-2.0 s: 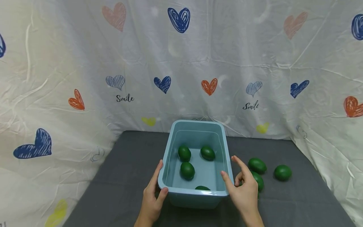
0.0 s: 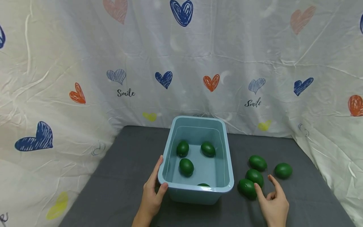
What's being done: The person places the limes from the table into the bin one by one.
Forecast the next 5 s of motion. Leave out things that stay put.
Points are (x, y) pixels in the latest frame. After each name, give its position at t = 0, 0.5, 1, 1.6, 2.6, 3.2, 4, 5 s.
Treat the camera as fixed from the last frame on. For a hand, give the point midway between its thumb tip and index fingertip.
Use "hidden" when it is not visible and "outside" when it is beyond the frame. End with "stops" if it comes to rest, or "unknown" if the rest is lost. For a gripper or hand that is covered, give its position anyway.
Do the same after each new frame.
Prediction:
green lime: (247, 189) (247, 189) (247, 189) (249, 187) (249, 186) (251, 181) (252, 170) (244, 160)
right hand: (249, 176) (248, 181) (241, 186) (239, 188) (240, 187) (242, 182) (243, 171) (234, 161)

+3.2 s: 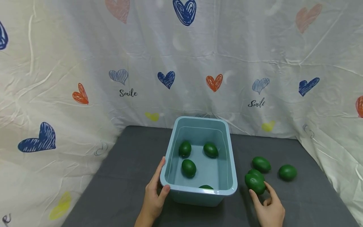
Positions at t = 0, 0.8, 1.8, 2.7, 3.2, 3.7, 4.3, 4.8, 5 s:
green lime: (255, 183) (257, 173) (249, 163) (229, 162) (226, 165) (207, 171) stops
right hand: (245, 183) (246, 172) (237, 162) (219, 160) (216, 161) (215, 161) (227, 159) (253, 155) (257, 156)

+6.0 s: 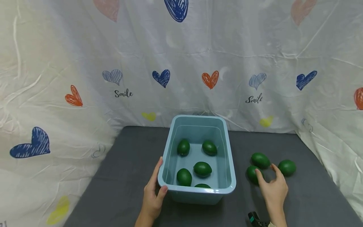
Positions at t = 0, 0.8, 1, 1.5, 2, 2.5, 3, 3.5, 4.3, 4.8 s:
green lime: (254, 175) (254, 175) (256, 176) (256, 176) (257, 175) (255, 174) (257, 169) (257, 164) (250, 160) (240, 159)
right hand: (250, 164) (248, 170) (246, 171) (245, 172) (245, 172) (245, 171) (247, 165) (247, 162) (241, 159) (233, 158)

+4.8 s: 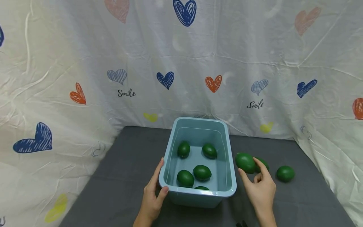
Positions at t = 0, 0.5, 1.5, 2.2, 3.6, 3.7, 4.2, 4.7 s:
green lime: (246, 162) (240, 160) (208, 176) stops
right hand: (234, 161) (228, 158) (213, 160) (217, 158) (239, 161) (240, 162) (245, 162) (247, 163)

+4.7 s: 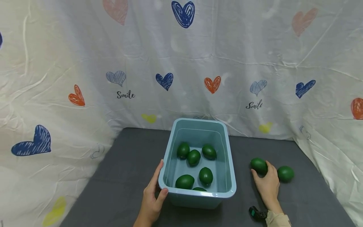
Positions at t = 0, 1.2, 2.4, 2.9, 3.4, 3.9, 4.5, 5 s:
green lime: (259, 166) (257, 167) (255, 163) (244, 165) (238, 162) (224, 163) (211, 185) (211, 185)
right hand: (246, 163) (244, 166) (243, 163) (232, 165) (227, 163) (214, 163) (213, 163) (216, 162)

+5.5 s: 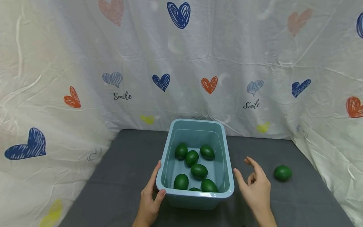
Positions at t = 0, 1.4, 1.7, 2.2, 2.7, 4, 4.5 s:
green lime: (282, 173) (282, 173) (282, 173) (282, 173) (284, 172) (275, 175) (265, 175)
right hand: (228, 162) (253, 174) (263, 172) (270, 172) (270, 169) (260, 172) (251, 172)

